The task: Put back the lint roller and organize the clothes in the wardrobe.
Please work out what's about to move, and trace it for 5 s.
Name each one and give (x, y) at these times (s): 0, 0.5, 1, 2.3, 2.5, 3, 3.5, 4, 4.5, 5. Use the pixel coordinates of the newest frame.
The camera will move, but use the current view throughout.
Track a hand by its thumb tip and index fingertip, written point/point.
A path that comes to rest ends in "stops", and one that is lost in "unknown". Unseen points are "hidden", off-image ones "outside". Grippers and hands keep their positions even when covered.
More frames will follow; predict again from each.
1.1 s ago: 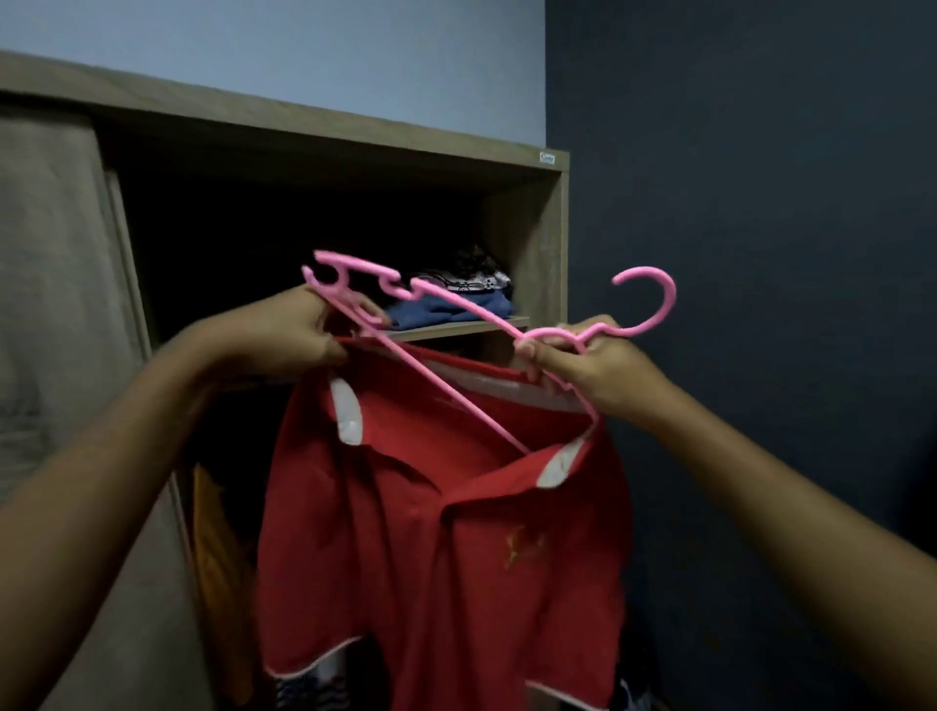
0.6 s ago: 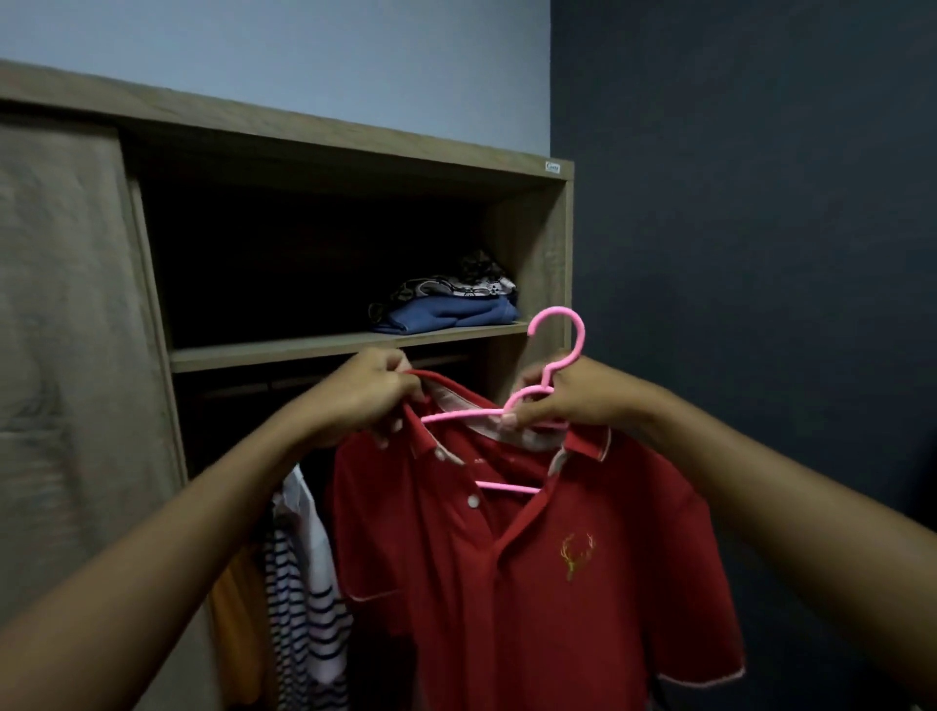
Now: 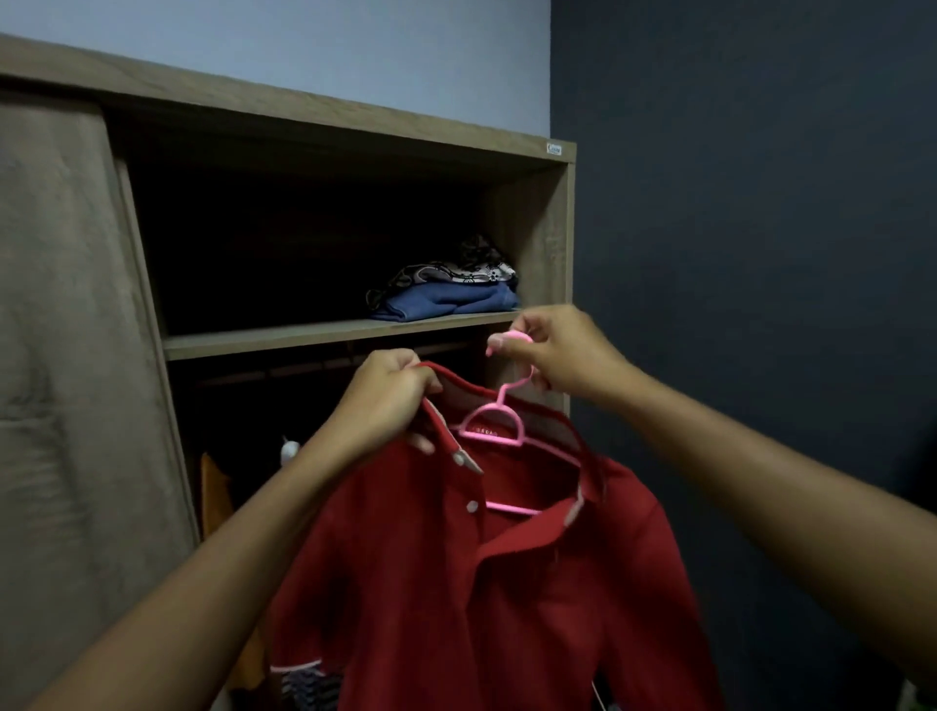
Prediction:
red polo shirt: (490, 579) (469, 573) (472, 546) (598, 575) (608, 552) (525, 490) (492, 469) (475, 485) stops
pink plastic hanger: (495, 428) (483, 410) (446, 372) (502, 446) (514, 446) (482, 395) (466, 362) (451, 373) (441, 370) hidden
wooden sliding wardrobe door: (80, 410) (80, 410) (80, 410) (80, 410) (80, 410) (80, 410) (80, 410) (80, 410) (80, 410) (28, 559)
left hand: (433, 385)/(428, 387) (436, 407)/(425, 433) (534, 426)/(495, 444) (450, 426)/(439, 437) (448, 422)/(442, 428) (426, 430)/(403, 419) (413, 432)/(403, 423) (414, 431)/(401, 422) (339, 427)/(320, 403) (137, 537)/(90, 503)
right hand: (490, 335)/(512, 349) (468, 326)/(491, 338) (428, 274)/(448, 288) (554, 434)/(579, 439) (557, 436)/(575, 443) (509, 418)/(508, 428) (472, 390)/(475, 402) (454, 409)/(459, 417) (372, 469)/(373, 464) outside

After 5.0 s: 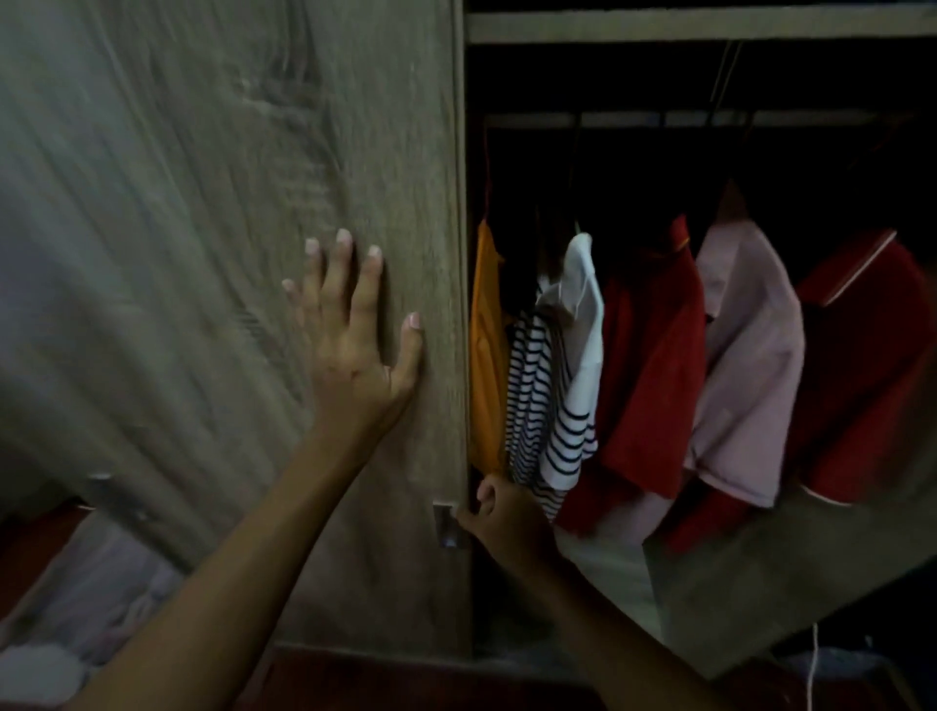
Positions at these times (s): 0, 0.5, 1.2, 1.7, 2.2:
wooden sliding wardrobe door: (271, 323) (284, 328) (511, 333) (747, 342) (799, 342)
left hand: (408, 307)/(365, 250) (414, 308)/(371, 260) (687, 333)/(672, 274) outside outside
right hand: (454, 513)/(479, 508) (444, 501)/(462, 518) (626, 522)/(632, 547) (830, 538)/(837, 553) (881, 549)/(879, 563)

